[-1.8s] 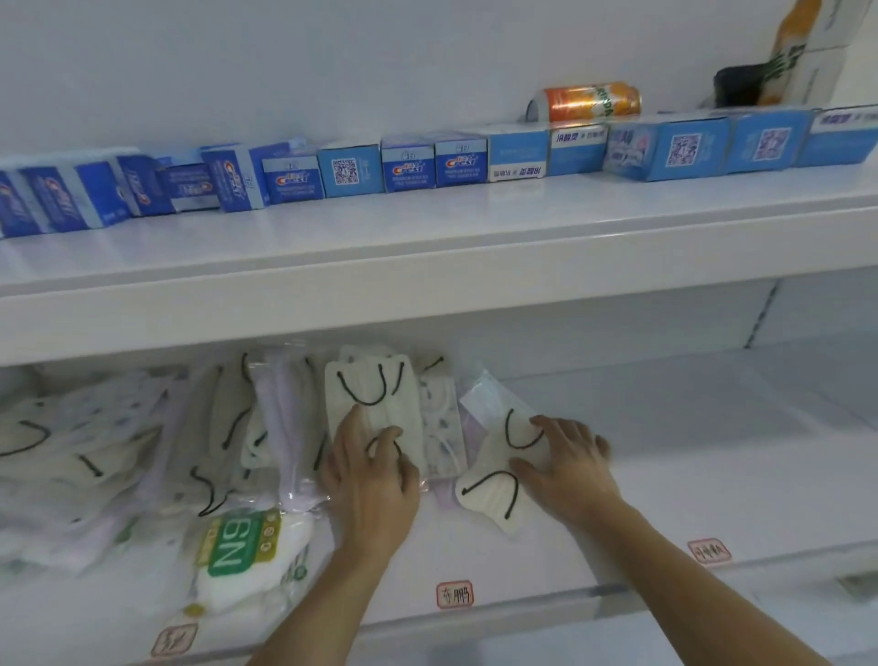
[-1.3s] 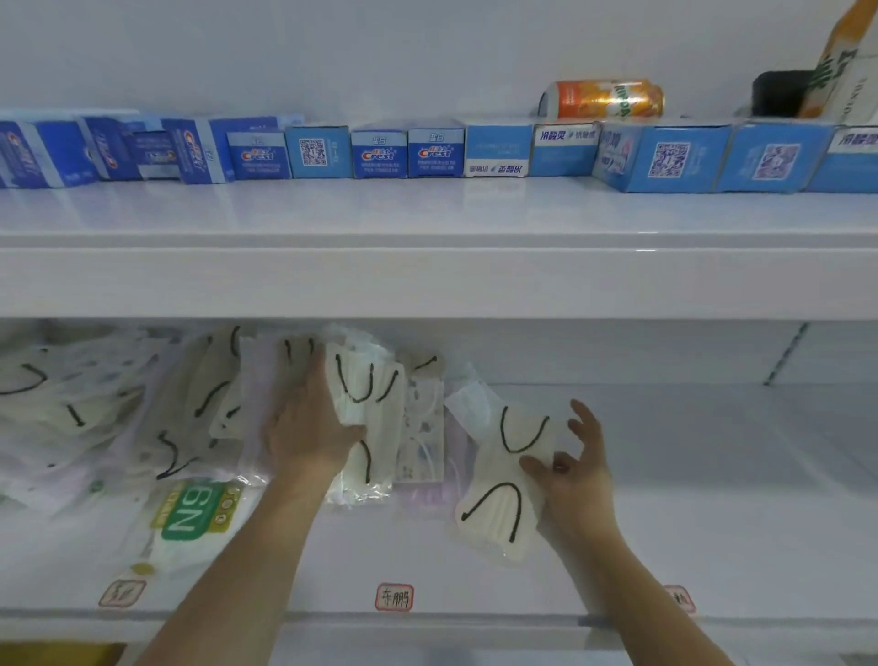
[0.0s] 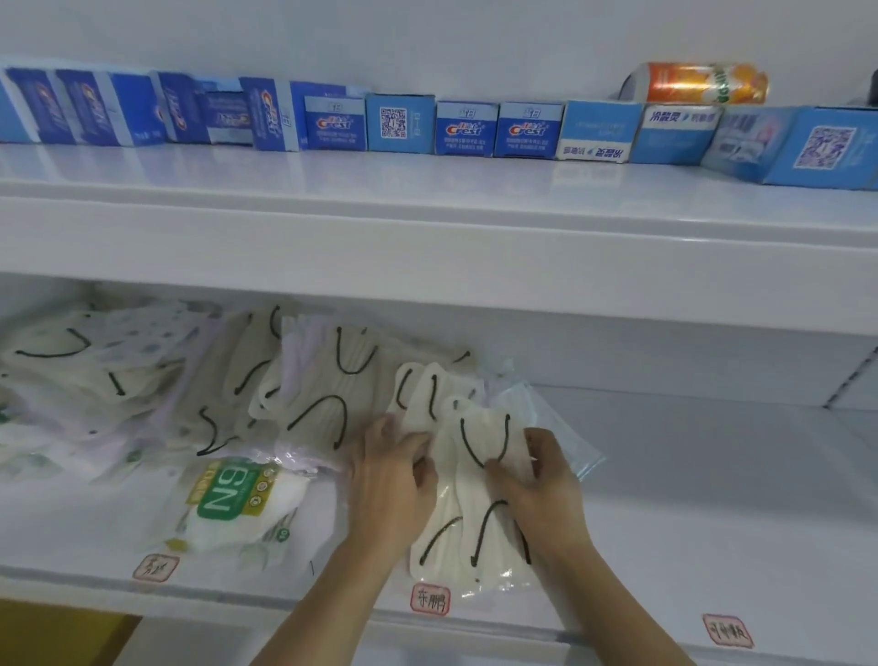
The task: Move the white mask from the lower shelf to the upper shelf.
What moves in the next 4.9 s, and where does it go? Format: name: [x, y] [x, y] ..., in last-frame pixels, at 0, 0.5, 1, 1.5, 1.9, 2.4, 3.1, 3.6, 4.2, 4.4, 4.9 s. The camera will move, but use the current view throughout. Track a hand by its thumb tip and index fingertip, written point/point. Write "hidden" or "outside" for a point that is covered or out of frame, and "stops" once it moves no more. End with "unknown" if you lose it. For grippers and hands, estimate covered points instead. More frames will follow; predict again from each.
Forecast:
white masks with black loops: [483, 494] [496, 484] [510, 487] [512, 490] [532, 489] [777, 517] outside outside outside outside hidden
left hand: [422, 467]/[430, 450] [445, 481]/[458, 453] [445, 481]/[450, 437] [481, 488]/[480, 477] [492, 483]/[480, 440] [784, 519]/[718, 477] outside outside [825, 475]/[774, 453] [664, 479]/[622, 471] [445, 465]/[419, 433]
right hand: [493, 464]/[510, 443] [503, 461]/[537, 428] [517, 465]/[562, 419] [515, 463]/[541, 428] [542, 465]/[570, 427] [792, 477]/[806, 451] outside outside outside [762, 471]/[744, 448] [536, 441]/[534, 426]

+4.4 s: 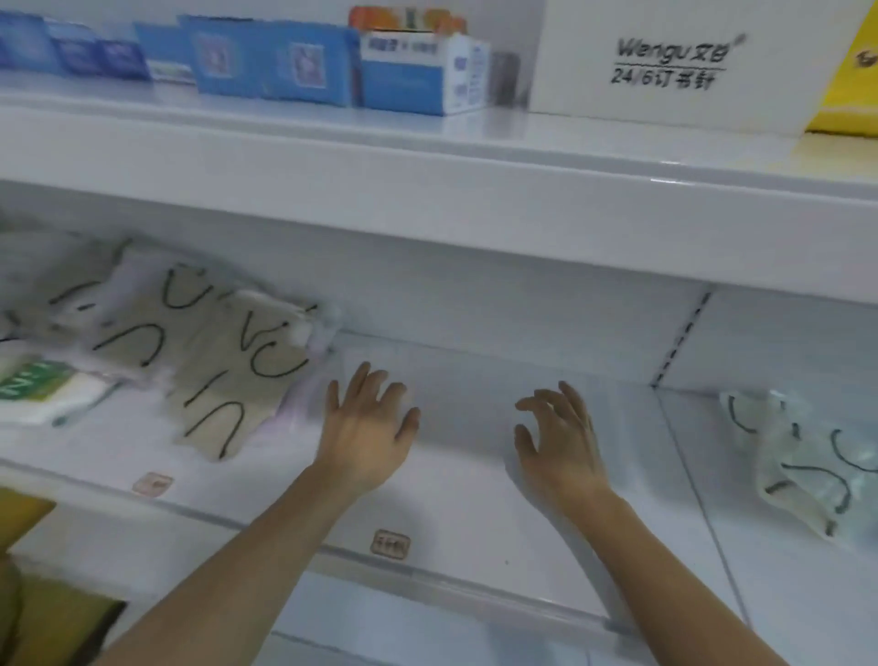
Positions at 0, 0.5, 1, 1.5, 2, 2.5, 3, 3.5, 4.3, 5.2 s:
beige masks with black loops: [236, 368] [236, 368] [291, 394] [289, 390] [294, 392] [307, 390] [294, 389] [303, 387] [279, 393] [763, 546]
left hand: [409, 418]/[393, 413] [218, 384]/[219, 359] [221, 383]/[236, 354] [217, 386]/[242, 353] [212, 377]/[231, 353] [191, 391]/[164, 330] [202, 354]/[170, 297] [174, 350]/[178, 293] [203, 378]/[178, 321] [695, 473]/[682, 472]
right hand: [521, 427]/[518, 406] [313, 374]/[325, 364] [312, 376]/[319, 375] [296, 365]/[313, 363] [297, 377]/[323, 353] [305, 375]/[320, 362] [294, 368]/[307, 354] [301, 368]/[316, 352] [292, 362]/[310, 364] [839, 553]/[863, 551]

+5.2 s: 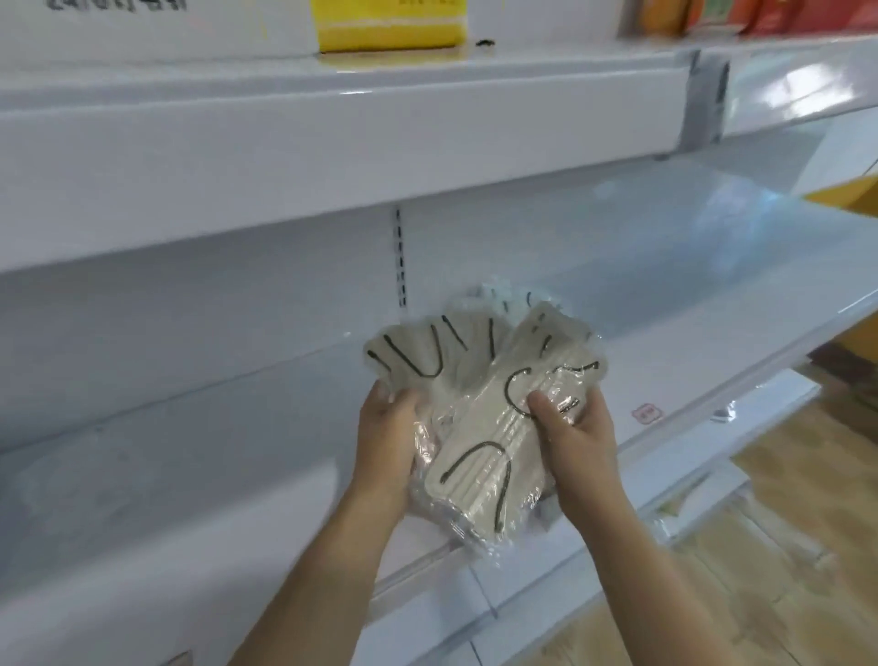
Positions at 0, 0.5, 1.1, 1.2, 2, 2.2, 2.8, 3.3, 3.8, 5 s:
beige masks with black loops: [491, 419] [644, 340] [632, 271] stops
left hand: [427, 392]/[420, 397] [611, 323]/[591, 319] [561, 319]/[550, 305] [537, 324]/[522, 312] outside outside outside outside outside outside
right hand: [532, 392]/[543, 381] [709, 310]/[707, 311] [680, 315]/[683, 298] [646, 324]/[644, 304] [143, 477]/[138, 431] [58, 526]/[69, 477] outside outside [54, 526]/[65, 490] outside

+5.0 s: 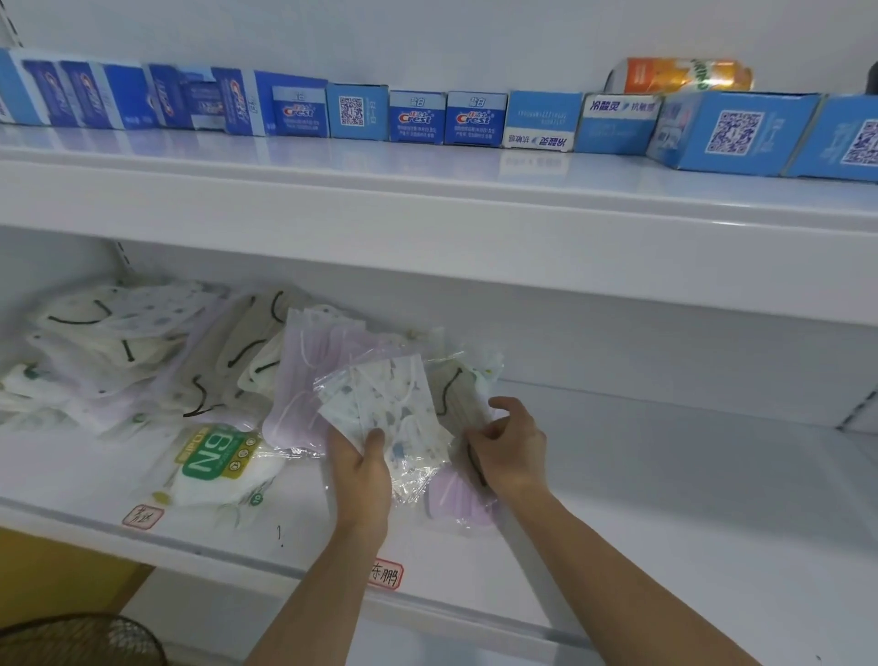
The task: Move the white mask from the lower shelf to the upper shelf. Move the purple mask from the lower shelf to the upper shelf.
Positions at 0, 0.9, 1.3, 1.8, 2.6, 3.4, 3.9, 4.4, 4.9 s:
white patterned masks: [386, 419] outside outside outside outside outside stops
left hand: [378, 434]/[355, 402] [877, 515]/[856, 511] outside outside outside outside outside [539, 645]/[482, 579] [333, 442]/[327, 417]
right hand: [477, 432]/[487, 404] outside outside outside outside outside outside [624, 555]/[586, 486] [462, 447]/[448, 414]

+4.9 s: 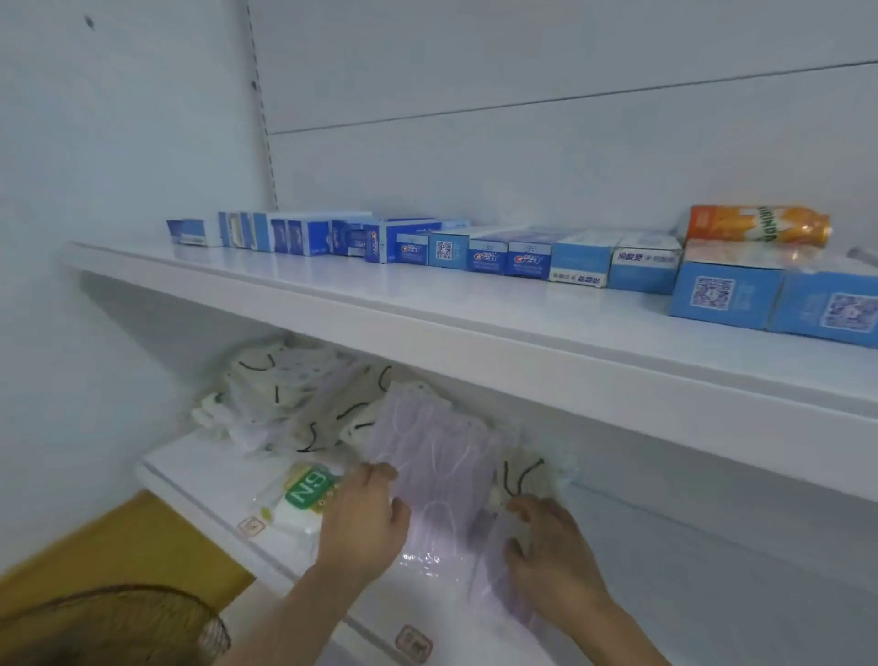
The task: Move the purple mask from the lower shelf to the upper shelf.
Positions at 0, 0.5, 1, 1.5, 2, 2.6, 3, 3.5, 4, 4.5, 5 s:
purple masks: [436, 474] [430, 469] [423, 480] [421, 480] [539, 563] [586, 558] [583, 575] [456, 525] [405, 480] [402, 503] [407, 512]
single beige mask: [525, 483] [525, 483] [525, 483] [536, 513] [688, 590] outside outside [578, 517] [597, 554] stops
left hand: [397, 502]/[397, 479] [398, 478]/[401, 444] [420, 494]/[420, 489] [419, 490]/[423, 477] [546, 556]/[533, 563] [575, 543]/[581, 540] [569, 558]/[571, 556] [439, 509]/[442, 498] [387, 478]/[398, 473] [389, 500]/[400, 480] [387, 504]/[401, 475]
right hand: [512, 541]/[506, 503] [429, 527]/[442, 505] [436, 522]/[439, 495] [475, 566]/[495, 545] [640, 587]/[641, 583] [687, 612]/[690, 587] outside/[860, 663] [557, 566]/[539, 538] [473, 492]/[490, 493] [520, 504]/[514, 490] [469, 532]/[470, 519]

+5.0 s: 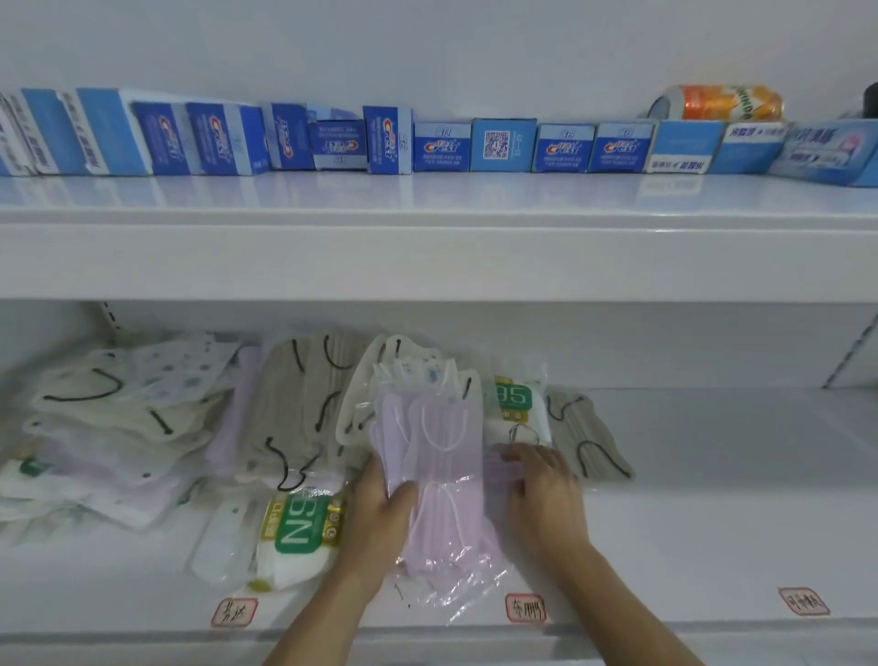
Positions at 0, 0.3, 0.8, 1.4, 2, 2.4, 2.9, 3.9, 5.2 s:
purple masks: [439, 488] [435, 483] [485, 473] [580, 486] [672, 451] [664, 457] [642, 441] stops
single beige mask: [587, 437] [587, 437] [587, 437] [587, 437] [587, 437] [593, 450] [557, 468] stops
green and white KN95 mask pack: [516, 409] [516, 409] [516, 409] [516, 409] [516, 409] [516, 409] [516, 409] [832, 416] hidden
left hand: [410, 490]/[414, 452] [412, 489]/[416, 448] [462, 474]/[455, 447] [555, 482]/[550, 456] [604, 484]/[601, 448] [610, 479]/[570, 476] [494, 483]/[490, 448] [681, 462]/[670, 453] [387, 478]/[385, 469]
right hand: [511, 476]/[496, 463] [529, 487]/[526, 484] [568, 450]/[582, 457] [632, 485]/[648, 456] [690, 455]/[693, 428] [684, 457]/[687, 424] [561, 432]/[562, 395] outside [432, 420]/[462, 390]

